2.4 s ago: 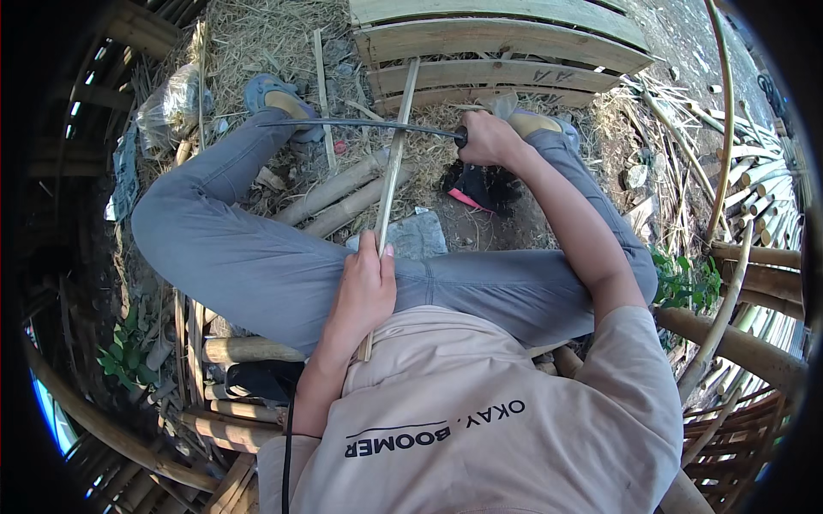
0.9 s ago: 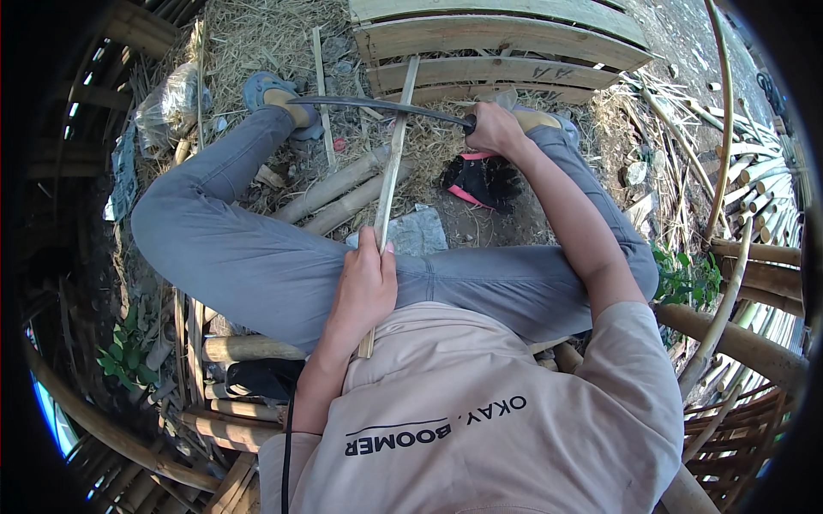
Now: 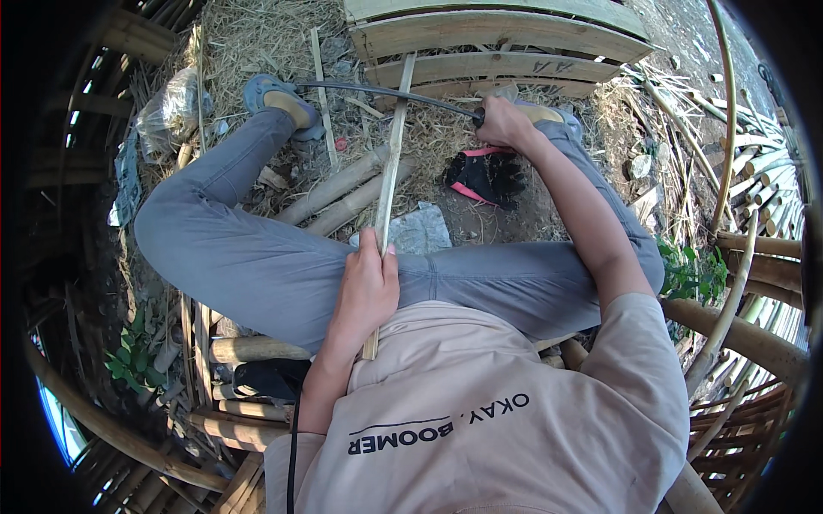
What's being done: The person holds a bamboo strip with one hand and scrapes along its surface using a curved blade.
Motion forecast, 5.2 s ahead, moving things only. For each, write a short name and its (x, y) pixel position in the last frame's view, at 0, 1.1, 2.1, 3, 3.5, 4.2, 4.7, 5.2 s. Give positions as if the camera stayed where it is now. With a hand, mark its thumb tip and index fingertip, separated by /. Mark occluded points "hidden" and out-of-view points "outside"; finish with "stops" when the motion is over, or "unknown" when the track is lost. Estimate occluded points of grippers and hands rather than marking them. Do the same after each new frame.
bamboo strip: (387, 190) (388, 191) (412, 171) (421, 165) (409, 152) (424, 148) stops
curved machete blade: (399, 94) (393, 118) (410, 100) (414, 104) (434, 65) (436, 78) (470, 30) (454, 48)
left hand: (390, 248)/(379, 244) (389, 247)/(381, 247) (395, 264)/(385, 252) stops
right hand: (484, 127)/(488, 116) (484, 126)/(486, 114) (514, 124)/(517, 115) (521, 115)/(520, 98) (528, 106)/(532, 96) (544, 101)/(540, 81) (548, 95)/(545, 75) (555, 95)/(552, 78)

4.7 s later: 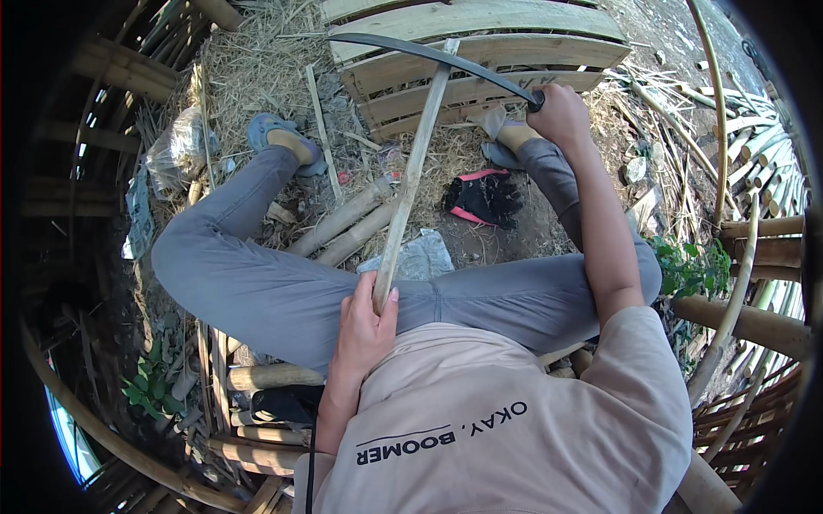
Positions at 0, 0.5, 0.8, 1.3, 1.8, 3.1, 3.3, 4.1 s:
bamboo strip: (411, 177) (414, 179) (422, 182) (430, 180) (415, 165) (391, 194) (392, 192) (389, 186)
curved machete blade: (450, 59) (437, 78) (445, 62) (427, 95) (519, 45) (390, 178) (391, 176) (383, 172)
left hand: (396, 294)/(388, 281) (396, 294)/(388, 282) (399, 298)/(390, 283) (398, 298)/(390, 285) (396, 298)/(386, 288) (385, 279)/(384, 278) stops
right hand: (530, 113)/(526, 93) (538, 113)/(533, 96) (542, 108)/(539, 87) (537, 107)/(534, 91) (558, 103)/(562, 98) (481, 177)/(480, 167) (481, 179)/(481, 169) (482, 173)/(476, 161)

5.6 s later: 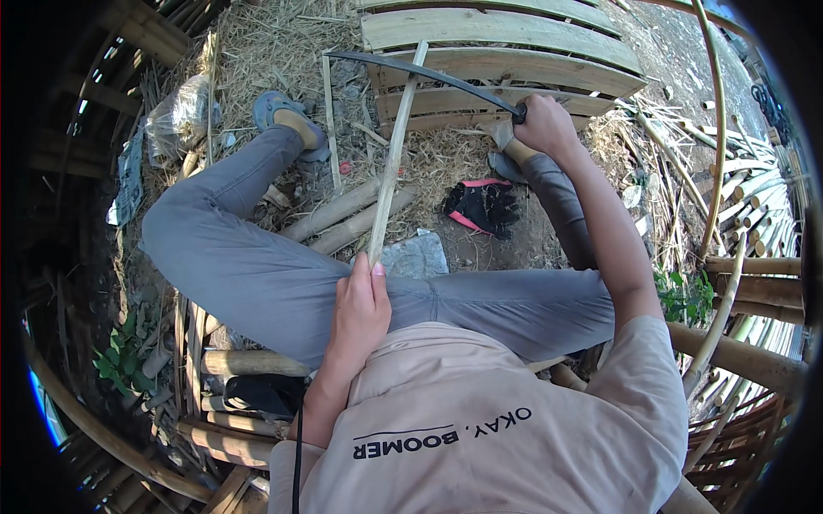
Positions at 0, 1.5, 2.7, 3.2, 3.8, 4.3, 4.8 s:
curved machete blade: (440, 77) (373, 149) (378, 159) (390, 153) (435, 73) (421, 106) (388, 149)
right hand: (523, 123)/(526, 118) (477, 158)/(478, 145) (485, 157)/(483, 139) (490, 153)/(491, 135) (504, 138)/(509, 127) (505, 148)/(506, 138) (484, 170)/(487, 158)

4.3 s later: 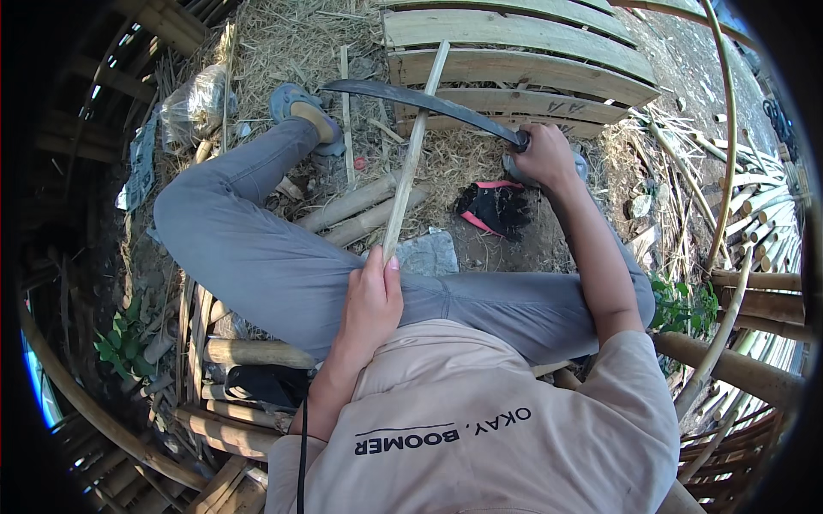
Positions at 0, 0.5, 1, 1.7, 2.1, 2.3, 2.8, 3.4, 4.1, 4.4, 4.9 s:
curved machete blade: (437, 105) (404, 147) (458, 96) (413, 126) (476, 78) (453, 100) (414, 108) (397, 150) (424, 119) (441, 119) (434, 104)
left hand: (394, 259)/(389, 265) (395, 260)/(389, 260) (395, 258)/(390, 261) (398, 260)/(391, 263) (399, 261)/(393, 261) (398, 261)/(392, 262) (398, 260)/(392, 262) (409, 259)/(393, 266) (413, 263)/(393, 269) (414, 262)/(393, 270) (402, 257)/(390, 266)
right hand: (519, 152)/(520, 141) (497, 171)/(501, 160) (529, 148)/(531, 137) (501, 161)/(504, 151) (534, 140)/(542, 134) (529, 148)/(532, 137) (502, 154)/(505, 140) (492, 166)/(489, 149) (506, 153)/(510, 138) (522, 154)/(520, 134) (514, 149)/(516, 137)

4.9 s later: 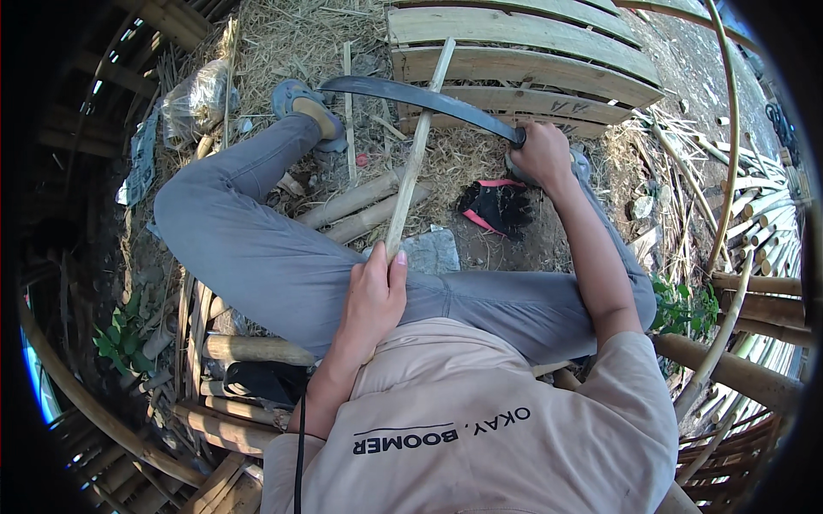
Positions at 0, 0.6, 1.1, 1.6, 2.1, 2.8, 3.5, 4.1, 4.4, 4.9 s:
curved machete blade: (437, 102) (472, 78) (417, 119) (420, 124) (419, 117) (411, 121) (477, 68) (405, 123) (413, 117) (413, 123)
left hand: (404, 255)/(392, 264) (410, 258)/(394, 265) (416, 261)/(396, 268) (417, 259)/(397, 269) (419, 261)/(397, 269) (423, 264)/(399, 269) (422, 267)/(400, 267) (416, 265)/(401, 270) stops
right hand: (517, 148)/(519, 136) (526, 138)/(531, 136) (500, 156)/(495, 145) (506, 153)/(505, 137) (505, 152)/(506, 133) (500, 159)/(495, 146) (526, 135)/(536, 135) (494, 156)/(500, 148) (491, 156)/(497, 149) (486, 159)/(497, 155)

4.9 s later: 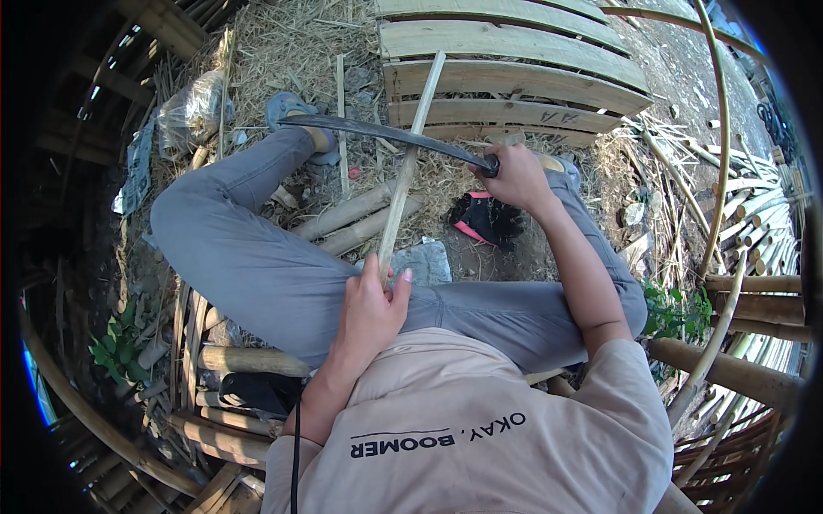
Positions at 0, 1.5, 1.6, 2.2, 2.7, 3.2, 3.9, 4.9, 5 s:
bamboo strip: (405, 177) (389, 164) (394, 167) (395, 170) (400, 169) (400, 171) (406, 170) (398, 173) (397, 173)
curved machete blade: (404, 136) (374, 125) (381, 131) (390, 131) (442, 90) (390, 117) (387, 125) (379, 139) (378, 138)
left hand: (410, 273)/(389, 273) (394, 262)/(373, 269) (397, 256)/(377, 262) (401, 261)/(379, 262) (404, 265)/(381, 260) (403, 267)/(381, 264) stops
right hand: (476, 171)/(486, 167) (466, 143)/(484, 132) (465, 149)/(484, 139) (472, 173)/(475, 157) (505, 149)/(510, 145) (477, 163)/(483, 156) (476, 166)/(477, 157) (468, 172)/(467, 158) (467, 171)/(468, 158)

